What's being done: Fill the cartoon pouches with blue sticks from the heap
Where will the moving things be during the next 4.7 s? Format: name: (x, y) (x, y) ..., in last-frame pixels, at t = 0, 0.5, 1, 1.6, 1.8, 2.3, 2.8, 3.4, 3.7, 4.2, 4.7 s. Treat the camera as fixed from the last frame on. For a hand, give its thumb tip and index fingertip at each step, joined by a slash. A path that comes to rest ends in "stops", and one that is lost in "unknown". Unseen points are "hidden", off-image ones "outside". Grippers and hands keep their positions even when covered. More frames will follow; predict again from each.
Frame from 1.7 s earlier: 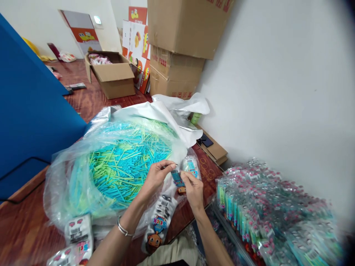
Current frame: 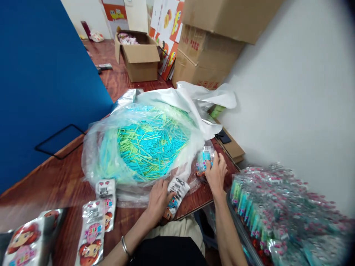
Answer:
cartoon boy pouch: (175, 199) (171, 199) (129, 201) (125, 198) (124, 199) (126, 198) (125, 200) (126, 182) (148, 168) (154, 185) (157, 185)
bunch of blue sticks: hidden hidden hidden hidden hidden hidden hidden (146, 166) (153, 163) (164, 158) (167, 161)
left hand: (174, 191)/(170, 185) (169, 185)/(171, 188) (139, 179)/(141, 180) (128, 182)/(131, 182) (127, 183)/(130, 182) (127, 183)/(131, 183) (126, 184)/(130, 183) (119, 168)/(127, 168) (147, 150)/(151, 154) (163, 168)/(163, 174) (164, 170)/(165, 177)
right hand: (208, 161)/(214, 152) (201, 162)/(205, 153) (144, 160)/(138, 157) (131, 166)/(130, 164) (129, 167)/(129, 165) (127, 167)/(127, 165) (128, 165)/(128, 164) (144, 162)/(143, 167) (146, 168)/(143, 169) (164, 149)/(164, 151) (165, 157)/(162, 159)

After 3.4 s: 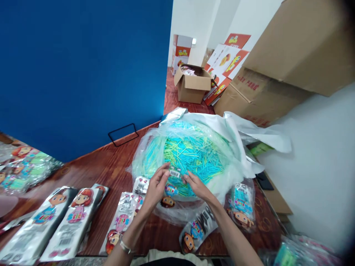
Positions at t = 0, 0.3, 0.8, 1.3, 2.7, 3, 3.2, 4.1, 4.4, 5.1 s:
cartoon boy pouch: (171, 188) (190, 182) (192, 204) (193, 205) (204, 172) (213, 182) (203, 170) (191, 189) stops
bunch of blue sticks: (185, 180) (192, 179) (204, 179) (204, 183) hidden hidden (217, 177) (211, 181) (209, 180) (206, 174)
left hand: (169, 172)/(173, 175) (193, 166)/(193, 170) (202, 189)/(199, 195) (202, 191)/(201, 199) (208, 161)/(212, 164) (219, 167)/(222, 170) (202, 157)/(203, 159) (191, 173)/(191, 176) stops
right hand: (184, 175)/(181, 179) (184, 182)/(180, 181) (208, 170)/(204, 171) (204, 178)/(198, 179) (202, 175)/(197, 173) (210, 179)/(208, 173) (214, 177)/(212, 175) (211, 177)/(209, 174) (208, 174)/(205, 173) (205, 174)/(205, 174)

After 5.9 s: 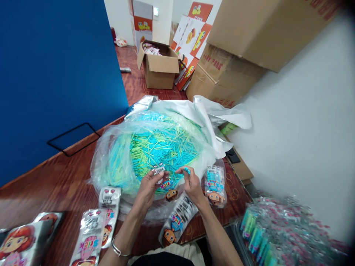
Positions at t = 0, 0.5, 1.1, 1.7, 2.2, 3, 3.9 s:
cartoon boy pouch: (165, 183) (166, 184) (167, 182) (169, 185) (174, 190) (174, 186) (175, 192)
bunch of blue sticks: (187, 171) (188, 173) (193, 177) (192, 178) (198, 171) (188, 174) (178, 183)
left hand: (165, 172)/(163, 170) (163, 170)/(164, 170) (168, 169)/(167, 168) (172, 171)/(171, 178) (184, 189)/(180, 190) (182, 187)/(180, 181) (175, 177)/(178, 185)
right hand: (184, 173)/(180, 169) (186, 175)/(182, 170) (190, 178)/(186, 174) (190, 179)/(186, 177) (198, 165)/(194, 164) (191, 168)/(187, 166) (185, 181)/(181, 168)

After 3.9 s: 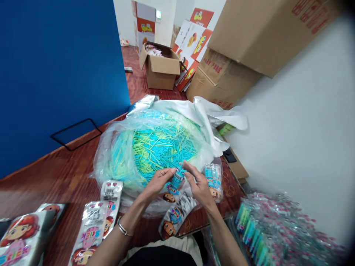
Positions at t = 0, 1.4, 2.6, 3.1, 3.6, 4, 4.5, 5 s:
cartoon boy pouch: (175, 183) (169, 188) (211, 178) (209, 177) (212, 182) stops
cartoon boy pouch: (176, 214) (176, 214) (176, 214) (178, 213) (171, 214) (138, 190) (128, 194) (125, 189)
bunch of blue sticks: (179, 176) (173, 184) hidden hidden hidden hidden hidden hidden
left hand: (175, 170)/(178, 179) (177, 171)/(182, 171) (194, 182)/(192, 177) (181, 198)/(178, 198) (173, 191)/(175, 193) (136, 181)/(138, 183) (125, 181)/(129, 185) (121, 184)/(122, 190)
right hand: (185, 174)/(181, 163) (181, 176)/(176, 175) (215, 177)/(216, 170) (215, 178)/(219, 171) (200, 172)/(202, 164) (149, 163)/(142, 161) (137, 158)/(133, 159) (136, 185)/(130, 182)

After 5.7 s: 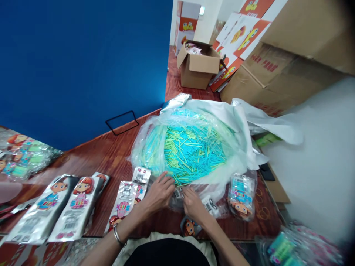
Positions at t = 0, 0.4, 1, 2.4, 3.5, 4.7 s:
cartoon boy pouch: (176, 196) (183, 199) (189, 204) (206, 189) (198, 175) (198, 168)
left hand: (172, 190)/(175, 190) (177, 194)/(180, 195) (185, 196)/(185, 199) (213, 177)/(215, 180) (194, 162)/(193, 162) (194, 155)/(193, 156)
right hand: (185, 198)/(176, 193) (202, 182)/(195, 174) (202, 179)/(196, 176) (201, 181)/(197, 176) (210, 180)/(205, 178) (212, 177)/(206, 177)

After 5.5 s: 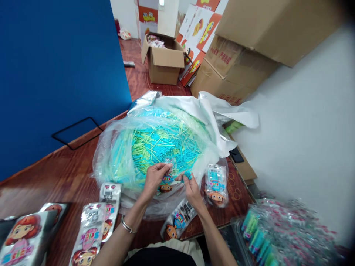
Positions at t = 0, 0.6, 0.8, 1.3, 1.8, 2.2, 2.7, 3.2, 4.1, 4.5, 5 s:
cartoon boy pouch: (168, 177) (178, 180) (178, 181) (177, 182) (173, 180) (172, 183) (177, 181) (216, 184) (215, 187) stops
cartoon boy pouch: (179, 221) (179, 221) (179, 221) (179, 221) (179, 221) (179, 221) (179, 221) (187, 218) (173, 221) (161, 228) (161, 228)
bunch of blue sticks: (187, 176) (196, 164) (188, 163) (188, 165) (180, 171) (175, 181) (178, 177) hidden hidden hidden hidden
left hand: (172, 164)/(171, 168) (183, 179)/(182, 174) (185, 180)/(183, 176) (183, 172)/(187, 172) (179, 168)/(184, 170) (180, 170)/(187, 171) (178, 164)/(184, 162) (188, 208)/(185, 199) (171, 199)/(173, 201) (162, 203)/(164, 206) (164, 204)/(164, 206)
right hand: (184, 176)/(180, 177) (194, 160)/(189, 161) (186, 159)/(183, 158) (186, 166)/(179, 162) (189, 174)/(180, 165) (183, 178)/(177, 176) (182, 179)/(180, 170) (226, 179)/(225, 177) (176, 180)/(172, 175) (165, 182)/(165, 171) (167, 180)/(166, 175)

